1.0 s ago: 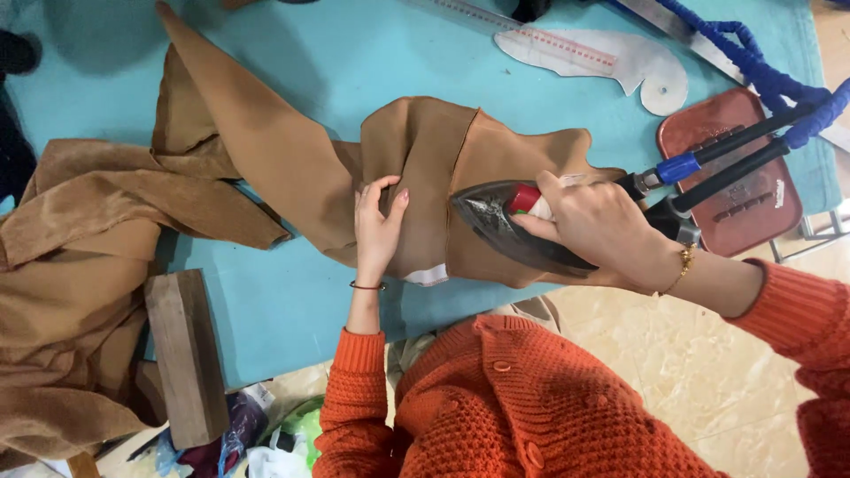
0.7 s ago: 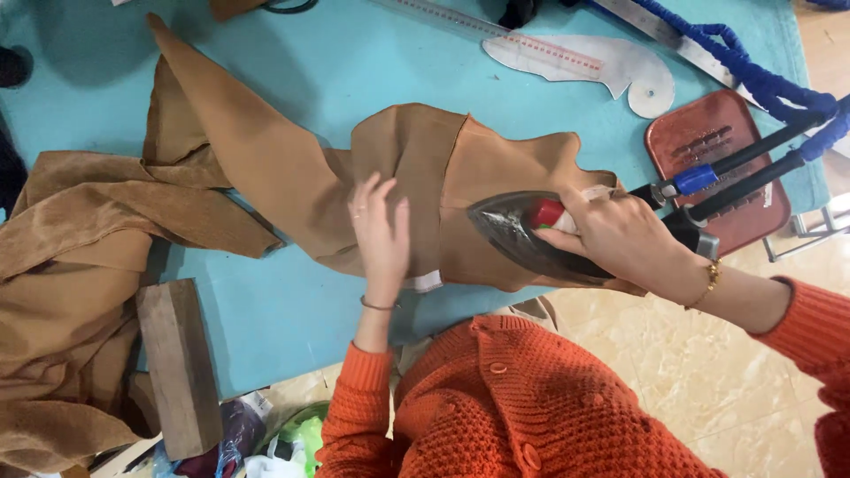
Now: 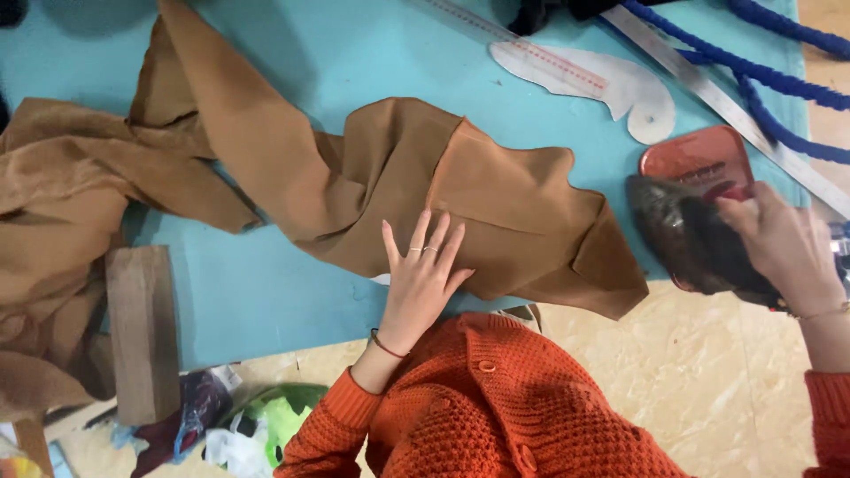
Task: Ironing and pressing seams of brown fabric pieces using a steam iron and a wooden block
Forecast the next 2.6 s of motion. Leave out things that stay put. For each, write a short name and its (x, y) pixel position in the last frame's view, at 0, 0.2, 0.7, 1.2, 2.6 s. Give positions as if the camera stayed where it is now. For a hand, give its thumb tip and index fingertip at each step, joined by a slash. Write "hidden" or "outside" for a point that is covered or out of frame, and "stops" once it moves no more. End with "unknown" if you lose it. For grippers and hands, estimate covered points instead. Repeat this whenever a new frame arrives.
brown seamed fabric piece with white strip: (405, 193) (402, 199) (396, 199) (391, 193) (440, 147)
left hand: (472, 269)/(461, 226) (440, 269)/(436, 249) (338, 229)/(285, 211) (293, 169)/(280, 156) (414, 112)/(396, 90)
right hand: (722, 204)/(751, 209) (742, 181)/(755, 181) (497, 146)/(497, 124) (554, 206)/(561, 202) (558, 100)/(580, 81)

